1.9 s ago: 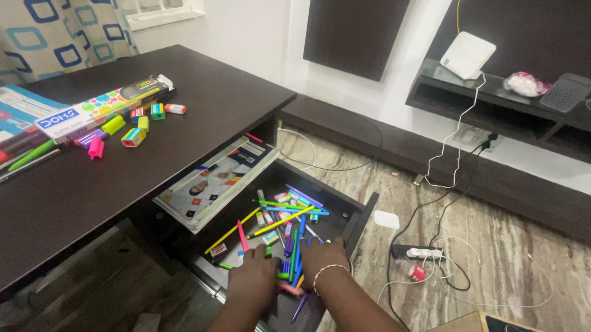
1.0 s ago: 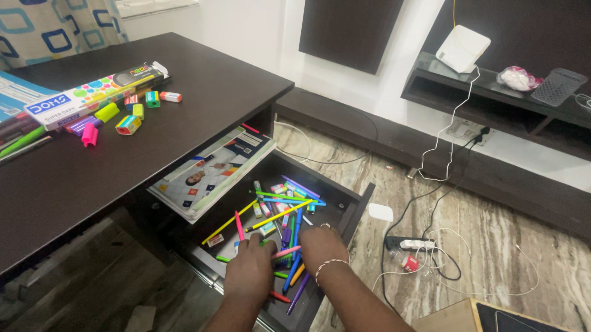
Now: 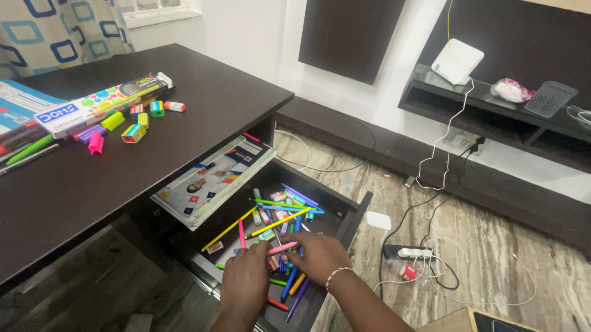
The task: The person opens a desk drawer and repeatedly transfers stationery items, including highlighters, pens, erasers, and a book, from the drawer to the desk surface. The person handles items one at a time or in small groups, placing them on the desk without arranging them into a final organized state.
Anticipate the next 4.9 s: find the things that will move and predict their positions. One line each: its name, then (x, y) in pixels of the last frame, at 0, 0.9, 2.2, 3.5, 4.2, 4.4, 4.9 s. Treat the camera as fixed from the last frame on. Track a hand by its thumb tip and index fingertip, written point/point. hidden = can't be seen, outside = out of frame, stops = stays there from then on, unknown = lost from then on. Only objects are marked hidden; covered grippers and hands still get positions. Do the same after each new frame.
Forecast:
light pink pen: (282, 248) (260, 227) (109, 139) (108, 146) (110, 149) (111, 147) (69, 155)
light green pen: hidden (279, 241) (182, 129) (129, 121) (144, 117) (143, 116) (139, 114)
blue and yellow eraser: hidden hidden (215, 143) hidden (160, 132) (157, 132) (153, 132)
DOMS pencil box: (104, 105) (104, 105) (104, 105) (106, 97) stops
left hand: (262, 263)/(266, 253) (254, 244)/(252, 235) (64, 155)/(67, 131) (65, 156)/(58, 134) (69, 156)/(57, 135) (69, 153)/(57, 129) (74, 151)/(64, 127)
right hand: (288, 257)/(285, 240) (297, 231)/(301, 229) (210, 126)/(209, 123) (136, 122)/(144, 114) (163, 117)/(165, 106) (152, 118)/(163, 103) (126, 138)/(145, 102)

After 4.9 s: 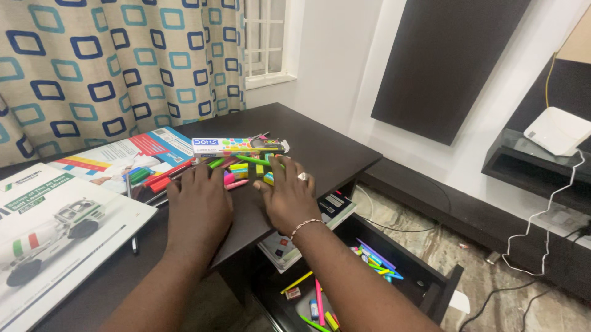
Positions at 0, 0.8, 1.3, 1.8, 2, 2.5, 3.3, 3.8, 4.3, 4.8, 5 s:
blue pen: hidden hidden hidden hidden hidden hidden (370, 315) (373, 316) (375, 306) (375, 304) (375, 301)
left hand: (223, 192)/(219, 172) (251, 202)/(253, 185) (341, 259)/(341, 239) (366, 304)/(358, 281) (367, 328)/(353, 294) outside/(362, 302) (347, 326)/(347, 311) outside/(351, 315) (352, 324)/(351, 315) (355, 329)/(353, 308) (357, 326)/(352, 307)
right hand: (257, 184)/(273, 156) (290, 234)/(291, 199) (339, 269)/(331, 237) (377, 296)/(377, 261) (380, 314)/(380, 272) outside/(375, 286) (394, 316)/(380, 300) (389, 304)/(384, 300) (395, 305)/(386, 291) (393, 293)/(395, 283) (393, 290)/(396, 279)

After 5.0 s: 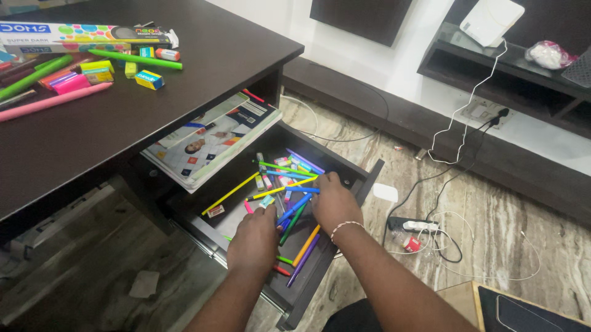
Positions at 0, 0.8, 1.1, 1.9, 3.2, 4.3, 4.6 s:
blue pen: (295, 208) (297, 226) (294, 221) (222, 116) (94, 52) (30, 67) (18, 67)
blue pen: (304, 190) (304, 192) (306, 185) (305, 178) (75, 115) (153, 60) (147, 68)
left hand: (277, 234)/(272, 217) (271, 237)/(275, 226) (273, 229)/(274, 222) (206, 124)/(194, 114) (45, 69)/(29, 71) (12, 86)/outside outside
right hand: (315, 197)/(319, 186) (314, 197)/(320, 188) (314, 191)/(320, 183) (312, 182)/(317, 170) (90, 107)/(84, 87) (129, 59)/(164, 54) (128, 63)/(159, 65)

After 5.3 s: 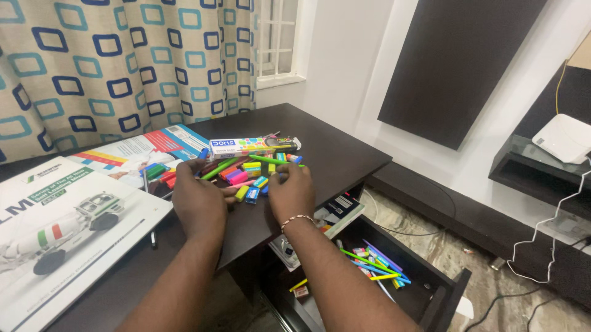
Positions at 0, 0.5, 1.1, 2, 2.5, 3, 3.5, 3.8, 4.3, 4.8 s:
blue pen: (202, 157) (199, 169) stops
blue pen: (266, 190) (304, 171) (292, 178) stops
red highlighter cap: (351, 321) (351, 321) (351, 321) (351, 321) (351, 321) (351, 321) (356, 331) (355, 325) (354, 314) (350, 304)
dark blue highlighter cap: (372, 321) (372, 321) (372, 321) (372, 321) (372, 321) (373, 316) (374, 316) (374, 316) (372, 307) (372, 305)
left hand: (204, 179)/(204, 163) (229, 174)/(229, 165) (282, 201)/(278, 189) (356, 326)/(349, 281) outside/(349, 288) (346, 325)/(346, 301) (350, 327)/(353, 316) (349, 324)/(350, 321) (357, 323)/(349, 310) (355, 311)/(343, 309)
right hand: (275, 174)/(280, 171) (266, 179)/(277, 174) (288, 197)/(295, 173) (371, 309)/(370, 273) outside/(365, 289) (376, 323)/(373, 312) (381, 327)/(373, 316) (379, 323)/(371, 305) (375, 316)/(371, 301) (377, 309)/(371, 297)

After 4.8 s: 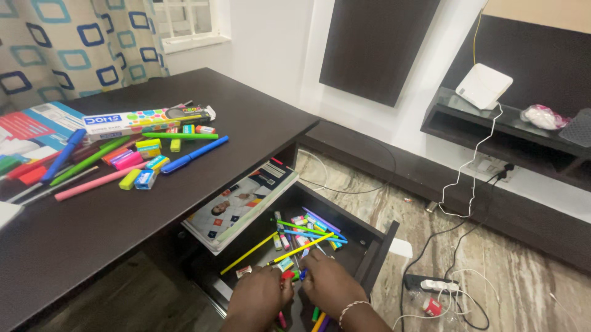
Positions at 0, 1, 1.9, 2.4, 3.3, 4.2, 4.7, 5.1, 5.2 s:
blue pen: (64, 156) (64, 156) (64, 156) (64, 156) (64, 156) (67, 145) (75, 143) (65, 143) (61, 141)
red highlighter cap: (288, 275) (240, 180) (100, 164) (117, 173) (113, 176) hidden hidden (112, 181) (107, 179)
peach highlighter cap: hidden (240, 196) (93, 177) (107, 182) (91, 194) stops
dark blue highlighter cap: (303, 274) hidden hidden (157, 173) (170, 170) (141, 167) stops
left hand: (289, 282)/(277, 283) (234, 192)/(223, 202) (90, 176)/(74, 175) (100, 182)/(86, 176) (108, 186)/(95, 170) (129, 199)/(118, 171) (108, 187)/(113, 168) (112, 190)/(106, 162) (110, 190)/(101, 168)
right hand: (309, 278)/(303, 267) (244, 201)/(236, 200) (130, 181)/(141, 174) (146, 183)/(143, 163) (163, 173)/(171, 163) (147, 184)/(136, 171) (147, 186)/(134, 170) (143, 188)/(126, 159) (143, 188)/(134, 166)

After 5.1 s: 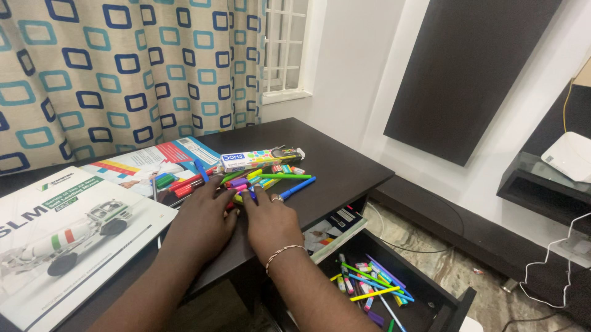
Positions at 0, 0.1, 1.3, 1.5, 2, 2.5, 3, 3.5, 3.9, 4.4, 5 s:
yellow pencil: (375, 293) (375, 293) (375, 293) (375, 293) (375, 293) (375, 293) (375, 293) (375, 293) (363, 285) (356, 290) (358, 282)
green pencil: hidden hidden hidden hidden hidden hidden (368, 270) (368, 270) (361, 275) (354, 281) (359, 297)
light blue pencil: hidden hidden hidden hidden hidden hidden (378, 279) (373, 278) (364, 281) (357, 286) (361, 317)
left hand: (236, 213)/(233, 190) (236, 213)/(231, 195) (234, 212)/(228, 205) (232, 215)/(226, 208) (244, 226)/(245, 218) (330, 285)/(331, 266) (336, 314)/(325, 281) (344, 327)/(329, 279) (338, 322)/(330, 297) (326, 300)/(322, 295) (330, 293)/(320, 286)
right hand: (257, 215)/(247, 189) (257, 214)/(251, 196) (259, 228)/(253, 213) (258, 235)/(253, 218) (269, 280)/(261, 238) (345, 305)/(330, 278) (401, 321)/(396, 286) (380, 303)/(395, 265) (364, 302)/(369, 276) (368, 302)/(368, 285) (378, 295)/(373, 287)

